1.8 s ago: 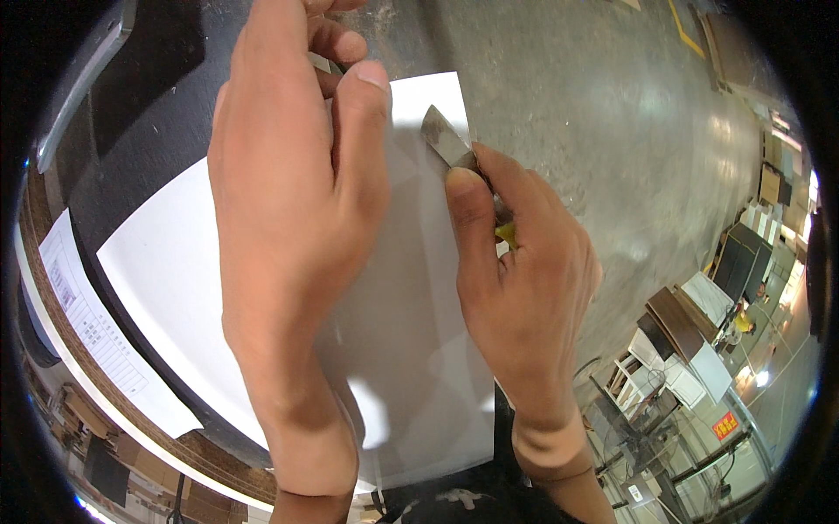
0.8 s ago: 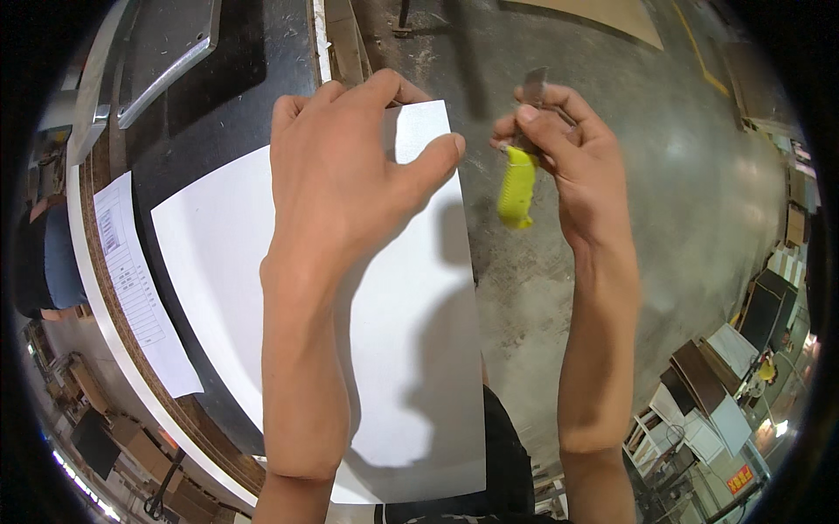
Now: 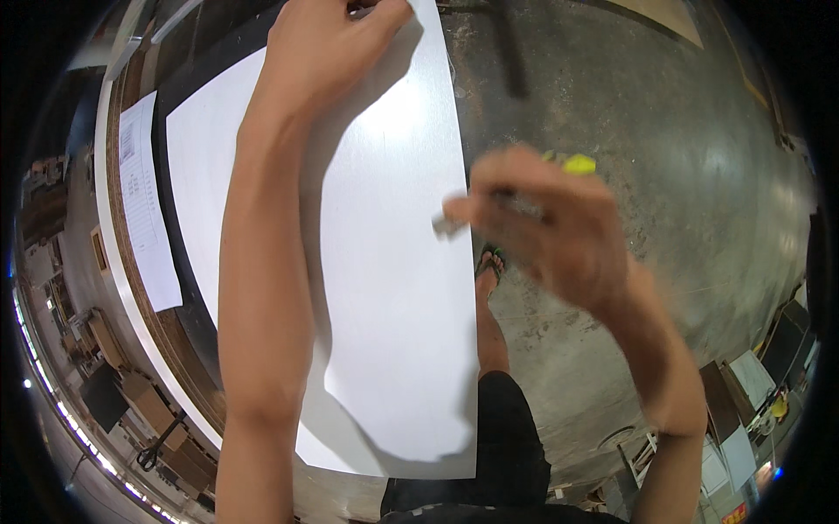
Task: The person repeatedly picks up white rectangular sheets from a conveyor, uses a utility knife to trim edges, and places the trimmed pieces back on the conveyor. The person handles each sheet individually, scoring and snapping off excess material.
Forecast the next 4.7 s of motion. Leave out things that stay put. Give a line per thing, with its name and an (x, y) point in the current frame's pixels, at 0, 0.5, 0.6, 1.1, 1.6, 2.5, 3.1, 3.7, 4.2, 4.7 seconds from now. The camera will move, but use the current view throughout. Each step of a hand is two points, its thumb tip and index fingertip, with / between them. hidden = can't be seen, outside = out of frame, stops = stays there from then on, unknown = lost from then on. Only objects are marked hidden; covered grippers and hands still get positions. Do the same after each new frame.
white laminated panel: (334, 229) (347, 259) (333, 263) (326, 236) (332, 202) (340, 173) (325, 189) (328, 195) (339, 181) (329, 201)
yellow utility knife: (524, 199) (517, 449) (535, 428) (536, 189) outside (473, 7) (483, 53) (528, 206) (463, 36) (479, 51)
left hand: outside/(407, 4) outside/(383, 15) outside/(371, 6) outside (413, 31)/(394, 14) outside/(360, 8) outside/(356, 14) outside/(341, 8) (415, 6)/(382, 22) outside/(357, 12)
right hand: (474, 212)/(449, 206) (489, 476)/(472, 473) (493, 460)/(480, 458) (460, 208)/(441, 188) outside (444, 30)/(423, 6) (456, 92)/(427, 62) (455, 277)/(443, 251) (446, 4)/outside (448, 55)/(430, 36)

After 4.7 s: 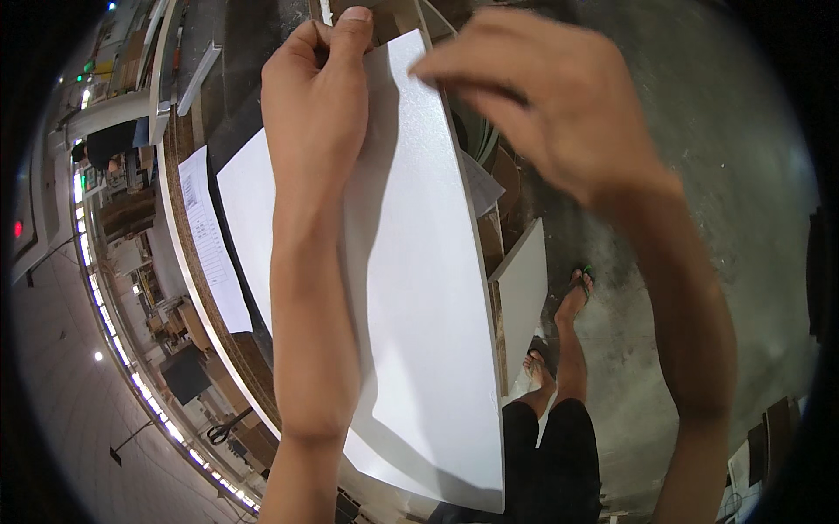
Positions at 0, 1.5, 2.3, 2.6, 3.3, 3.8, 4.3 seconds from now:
white laminated panel: (367, 269) (380, 272) (393, 391) (415, 432) (717, 370) (766, 100) hidden
yellow utility knife: (498, 89) (557, 29) (527, 467) (587, 470) (750, 434) (802, 360) hidden
left hand: (353, 17)/(363, 58) (361, 10)/(356, 51) (380, 353)/(328, 331) (411, 424)/(402, 410) (429, 281)/(451, 257) (402, 235)/(429, 201) (322, 60)/(353, 72)
right hand: (460, 103)/(435, 82) (462, 77)/(431, 60) (505, 466)/(520, 448) (578, 434)/(576, 424) (755, 399)/(767, 381) (797, 289)/(798, 269) unknown

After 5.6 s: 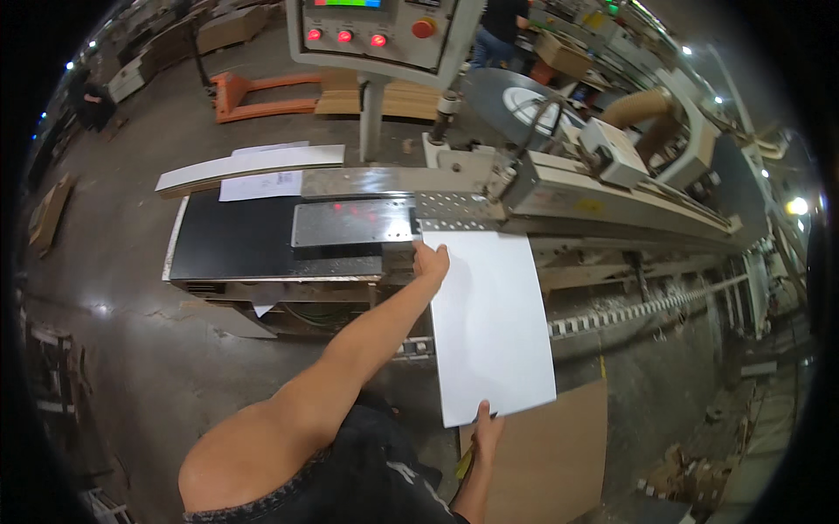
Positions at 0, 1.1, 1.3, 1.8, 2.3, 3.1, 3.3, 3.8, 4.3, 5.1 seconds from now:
white laminated panel: (489, 325) (498, 344) (498, 344) (498, 344) (498, 344) (498, 344) (498, 344) (498, 344) (498, 344) hidden
white laminated panel: (243, 318) (243, 318) (243, 318) (237, 319) (247, 335) (216, 362) (191, 338) (148, 341) (151, 331) (249, 293)
yellow utility knife: (467, 456) (316, 429) (286, 394) (252, 321) (246, 342) (86, 301) (85, 439) (108, 444) (133, 440) (185, 351)
right hand: (482, 403)/(490, 401) (293, 402)/(299, 405) (259, 382)/(263, 379) (236, 329)/(230, 308) (232, 342)/(231, 333) (80, 309)/(97, 316) (78, 413)/(87, 410) (109, 439)/(109, 438) (132, 420)/(143, 417) (197, 338)/(209, 342)

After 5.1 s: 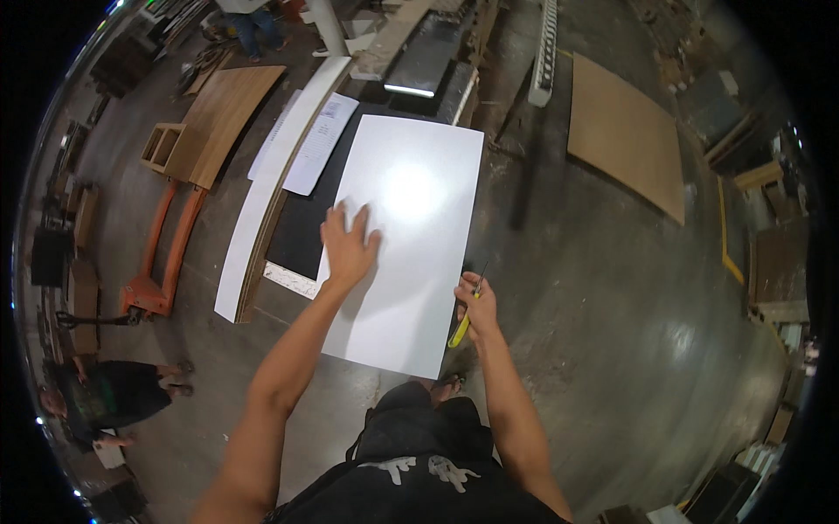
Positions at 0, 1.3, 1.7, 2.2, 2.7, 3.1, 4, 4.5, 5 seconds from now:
white laminated panel: (404, 236) (390, 280) (392, 281) (390, 282) (397, 283) (397, 287) (361, 306) (402, 302) (443, 284)
yellow utility knife: (465, 318) (404, 370) (406, 371) (405, 370) (408, 370) (409, 374) (436, 361) (430, 362) (412, 348)
left hand: (363, 231)/(355, 208) (405, 204)/(398, 172) (408, 206)/(400, 173) (408, 206)/(400, 173) (408, 205)/(404, 176) (418, 215)/(416, 184) (425, 222)/(413, 190) (446, 250)/(445, 215) (440, 258)/(446, 231)
right hand: (457, 288)/(463, 277) (403, 361)/(397, 347) (402, 361)/(397, 347) (404, 361)/(397, 346) (406, 358)/(398, 347) (415, 356)/(409, 346) (425, 350)/(428, 352) (423, 359)/(426, 353) (400, 338)/(402, 339)

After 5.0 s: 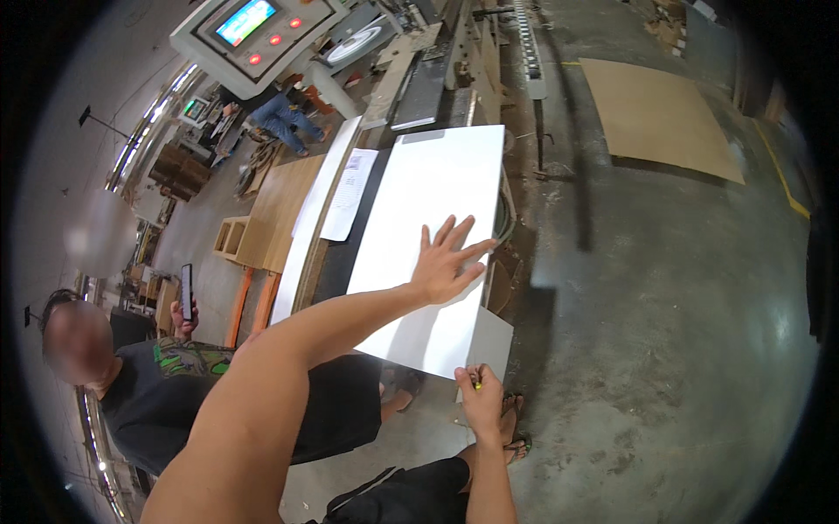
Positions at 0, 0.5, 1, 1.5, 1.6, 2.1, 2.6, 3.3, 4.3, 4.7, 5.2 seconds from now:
white laminated panel: (430, 242) (428, 253) (428, 255) (433, 249) (427, 250) (446, 266) (451, 259) (431, 247) (440, 244) (434, 247) (330, 256)
yellow utility knife: (475, 380) (469, 385) (477, 391) (487, 392) (494, 386) (459, 387) (438, 373) (453, 377) (473, 383) (469, 447) (372, 435)
left hand: (485, 269)/(490, 243) (459, 275)/(466, 241) (462, 274)/(468, 238) (461, 277)/(469, 236) (452, 276)/(460, 236) (437, 281)/(460, 246) (424, 288)/(458, 255) (434, 263)/(445, 220) (445, 281)/(460, 244) (432, 402)/(420, 343) (357, 393)/(366, 392)
right hand: (457, 369)/(464, 372) (453, 373)/(465, 389) (454, 370)/(460, 385) (460, 373)/(469, 382) (479, 354)/(486, 369) (448, 387)/(454, 367) (435, 373)/(437, 359) (443, 371)/(450, 364) (472, 380)/(483, 373) (434, 408)/(438, 397) (302, 408)/(326, 418)

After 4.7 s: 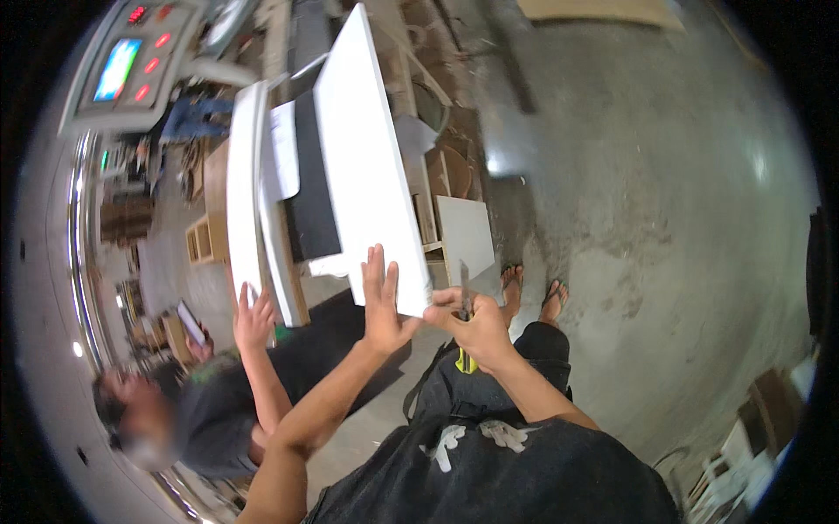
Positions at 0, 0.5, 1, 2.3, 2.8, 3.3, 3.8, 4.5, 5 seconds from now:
white laminated panel: (371, 177) (288, 226) (271, 243) (260, 230) (258, 394) (364, 409) (384, 376) (383, 358) (415, 373)
yellow utility knife: (467, 334) (382, 354) (341, 351) (330, 342) (224, 392) (358, 393) (401, 330) (389, 364) (426, 348)
left hand: (424, 306)/(392, 261) (361, 325)/(367, 320) (354, 322)/(350, 314) (349, 336)/(322, 313) (260, 381)/(250, 374) (343, 376)/(316, 365) (365, 377)/(339, 370) (355, 377)/(336, 368) (403, 373)/(375, 365)
right hand: (423, 311)/(426, 300) (322, 357)/(344, 357) (304, 351)/(318, 355) (321, 363)/(335, 355) (230, 389)/(199, 373) (307, 364)/(272, 370) (344, 301)/(349, 294) (338, 375)/(305, 368) (389, 353)/(375, 352)

